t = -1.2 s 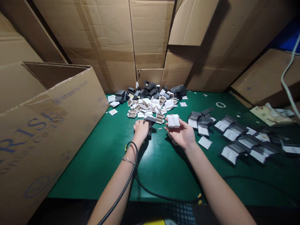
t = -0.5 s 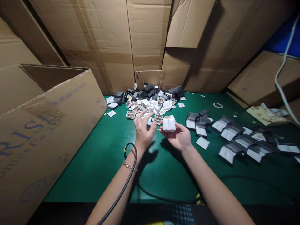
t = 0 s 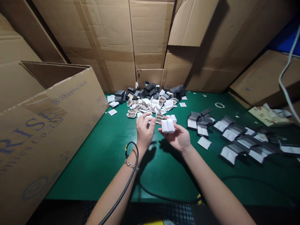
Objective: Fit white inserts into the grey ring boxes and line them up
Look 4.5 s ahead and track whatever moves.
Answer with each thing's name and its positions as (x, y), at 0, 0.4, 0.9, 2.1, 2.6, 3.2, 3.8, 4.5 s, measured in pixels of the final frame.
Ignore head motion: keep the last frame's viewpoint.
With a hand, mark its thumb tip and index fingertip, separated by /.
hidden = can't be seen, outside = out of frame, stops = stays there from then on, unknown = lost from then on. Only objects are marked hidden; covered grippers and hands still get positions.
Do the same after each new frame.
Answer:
grey ring box: (148, 127) (148, 127) (148, 127) (148, 127) (152, 127) (156, 137) (174, 156) (177, 149)
white ring insert: (168, 126) (170, 125) (168, 127) (168, 124) (174, 120) (168, 124) (168, 122) (174, 119)
left hand: (153, 119)/(155, 121) (169, 132)/(170, 120) (171, 135)/(167, 119) (167, 134)/(168, 121) (149, 124)/(153, 114) (154, 129)/(152, 120) (166, 159)/(171, 147) (169, 154)/(172, 140)
right hand: (172, 122)/(166, 118) (173, 122)/(168, 116) (171, 123)/(164, 122) (164, 130)/(168, 120) (172, 121)/(177, 117) (165, 126)/(167, 119) (165, 125)/(173, 115) (171, 121)/(179, 112)

